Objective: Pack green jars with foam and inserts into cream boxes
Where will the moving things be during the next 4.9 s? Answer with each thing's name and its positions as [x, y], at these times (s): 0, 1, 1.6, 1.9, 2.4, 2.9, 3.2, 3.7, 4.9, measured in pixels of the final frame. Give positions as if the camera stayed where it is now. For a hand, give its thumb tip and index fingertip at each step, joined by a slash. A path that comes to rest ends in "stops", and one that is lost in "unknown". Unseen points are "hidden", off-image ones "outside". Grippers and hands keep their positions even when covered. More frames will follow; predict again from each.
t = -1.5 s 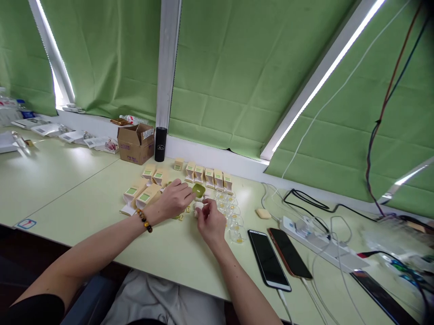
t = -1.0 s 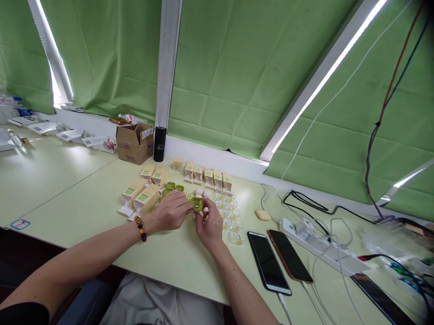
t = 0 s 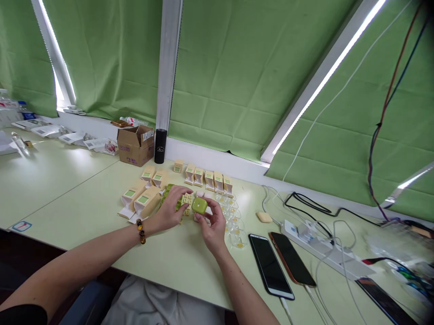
green square jar lid: [199, 206] [185, 189] [186, 191] [190, 198] [192, 203] [193, 204] [194, 207] [195, 208] [196, 203]
left hand: [188, 204]/[193, 193] [182, 191]/[185, 183] [182, 191]/[188, 184] [187, 197]/[194, 190] [189, 201]/[196, 194] [190, 204]/[198, 196] [192, 206]/[199, 199] [194, 210]/[202, 203] [195, 207]/[196, 197]
right hand: [198, 212]/[203, 201] [179, 225]/[181, 224] [202, 213]/[199, 212] [210, 212]/[203, 213] [211, 210]/[206, 210] [205, 211]/[202, 206] [202, 212]/[197, 208] [200, 212]/[196, 210] [197, 214]/[202, 201]

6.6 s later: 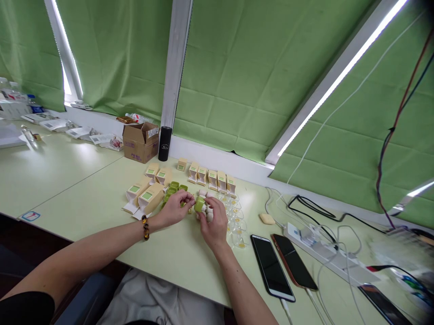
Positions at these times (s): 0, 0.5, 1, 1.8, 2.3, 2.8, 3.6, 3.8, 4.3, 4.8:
left hand: [195, 201]/[193, 204] [194, 201]/[193, 204] [194, 200]/[193, 203] [193, 197]/[192, 201] [190, 196]/[192, 192] [197, 210]/[202, 195] stops
right hand: [202, 210]/[205, 200] [202, 209]/[205, 199] [203, 209]/[205, 199] [204, 209]/[207, 198] [207, 208]/[210, 196] [205, 210]/[206, 196] [203, 212]/[198, 203] stops

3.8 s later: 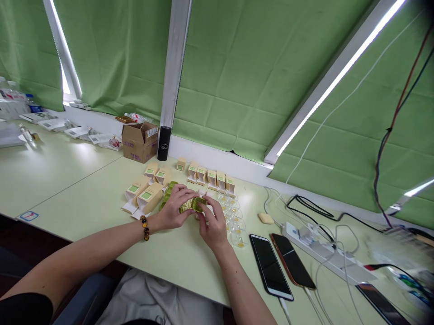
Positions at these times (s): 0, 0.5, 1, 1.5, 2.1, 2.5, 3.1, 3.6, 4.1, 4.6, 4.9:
green square jar lid: [199, 204] [199, 204] [199, 204] [199, 203] [198, 203] [199, 204] [196, 197] [193, 190] stops
white foam cube: hidden hidden hidden hidden hidden hidden [208, 227] [210, 226] [207, 207] [210, 201] [216, 201]
left hand: [195, 208]/[200, 196] [196, 209]/[200, 196] [196, 209]/[201, 195] [196, 209]/[201, 195] [194, 199]/[190, 209] [191, 198]/[192, 201] [193, 202]/[198, 191] [190, 195]/[191, 183] [189, 194]/[190, 182] [190, 195]/[191, 183] [191, 197]/[192, 184]
right hand: [202, 212]/[196, 203] [203, 212]/[197, 203] [203, 212]/[196, 205] [202, 212]/[197, 203] [201, 212]/[202, 197] [198, 211]/[202, 198] [210, 205]/[209, 197] [210, 226]/[211, 220] [208, 210]/[207, 205] [216, 199]/[211, 197] [215, 201]/[216, 195]

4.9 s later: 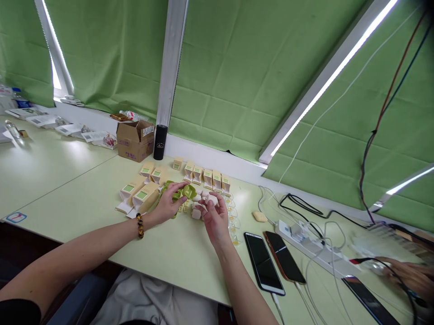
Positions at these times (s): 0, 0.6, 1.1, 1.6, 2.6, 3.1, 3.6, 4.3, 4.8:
green square jar lid: [189, 191] [191, 196] [191, 199] [191, 201] [191, 201] [191, 201] [190, 197] [189, 201] [189, 201]
white foam cube: [212, 200] [204, 201] [199, 201] [198, 202] [198, 202] [197, 202] [193, 203] [192, 207] [192, 207]
left hand: [187, 196]/[188, 184] [190, 201]/[192, 189] [190, 198]/[195, 192] [191, 200]/[196, 194] [193, 207]/[198, 193] [193, 207]/[197, 193] [194, 204]/[197, 191] [196, 207]/[200, 198] [196, 206]/[200, 197]
right hand: [210, 200]/[211, 194] [200, 206]/[208, 196] [200, 204]/[201, 195] [198, 204]/[200, 198] [197, 205]/[199, 198] [195, 205]/[199, 200] [195, 210]/[196, 198] [196, 210]/[194, 199] [196, 211]/[192, 200]

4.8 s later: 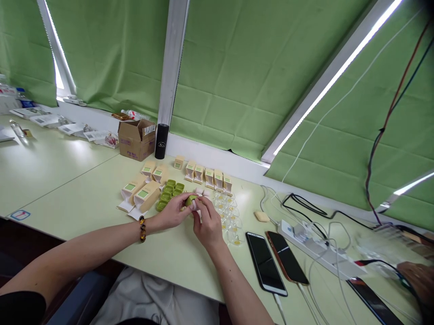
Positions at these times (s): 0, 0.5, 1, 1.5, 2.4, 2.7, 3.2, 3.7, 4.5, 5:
green square jar lid: [190, 200] [190, 201] [188, 202] [189, 201] [196, 204] [197, 201] [199, 204] [195, 200] [190, 192] [181, 183]
small cream loop insert: hidden hidden hidden hidden hidden [202, 210] [201, 202] [193, 193] [188, 186] [178, 178]
white foam cube: [193, 206] [194, 205] [191, 203] [192, 204] [197, 198] [194, 196] [198, 197] hidden hidden [185, 186]
clear plastic jar: [233, 237] [233, 237] [233, 237] [233, 237] [233, 237] [233, 237] [233, 237] [233, 237] [224, 219] [199, 194]
left hand: [197, 205]/[201, 196] [195, 205]/[199, 194] [199, 209]/[200, 197] [198, 205]/[200, 203] [193, 197]/[195, 209] [192, 198]/[194, 215] [192, 201]/[197, 193] [197, 208]/[197, 194] [190, 199]/[190, 188] [184, 186]/[183, 181]
right hand: [197, 210]/[194, 199] [196, 211]/[194, 198] [195, 212]/[195, 196] [195, 210]/[195, 195] [199, 206]/[206, 197] [194, 209]/[201, 197] [197, 208]/[202, 198] [208, 202]/[209, 196] [229, 218]/[227, 221] [206, 190]/[206, 190]

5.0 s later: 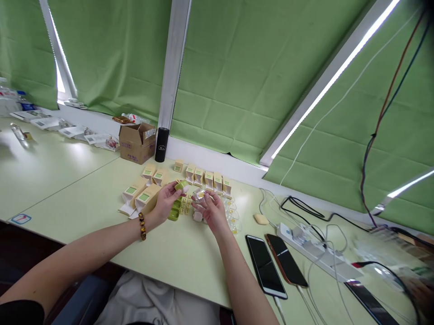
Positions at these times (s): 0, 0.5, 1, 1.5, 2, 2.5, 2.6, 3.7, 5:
green square jar lid: [181, 186] [181, 187] [180, 185] [182, 186] [185, 188] [189, 194] [189, 194] [190, 198] [188, 199]
small cream loop insert: [178, 181] [178, 181] [177, 179] [179, 181] [182, 182] [187, 187] [188, 187] [189, 193] [186, 194]
clear plastic jar: [199, 197] [200, 197] [194, 199] [199, 201] [194, 204] [191, 206] stops
left hand: [185, 190]/[183, 184] [183, 190]/[182, 183] [182, 190]/[180, 181] [182, 192]/[181, 181] [184, 194]/[184, 183] [188, 198]/[190, 187] [188, 199]/[190, 188] [187, 204]/[190, 191] [185, 193]/[186, 193]
right hand: [206, 193]/[206, 193] [200, 199]/[207, 190] [195, 208]/[197, 197] [210, 196]/[206, 197] [203, 198]/[199, 201] [199, 200]/[197, 200] [199, 200]/[197, 200] [199, 200]/[198, 200] [194, 201]/[198, 199]

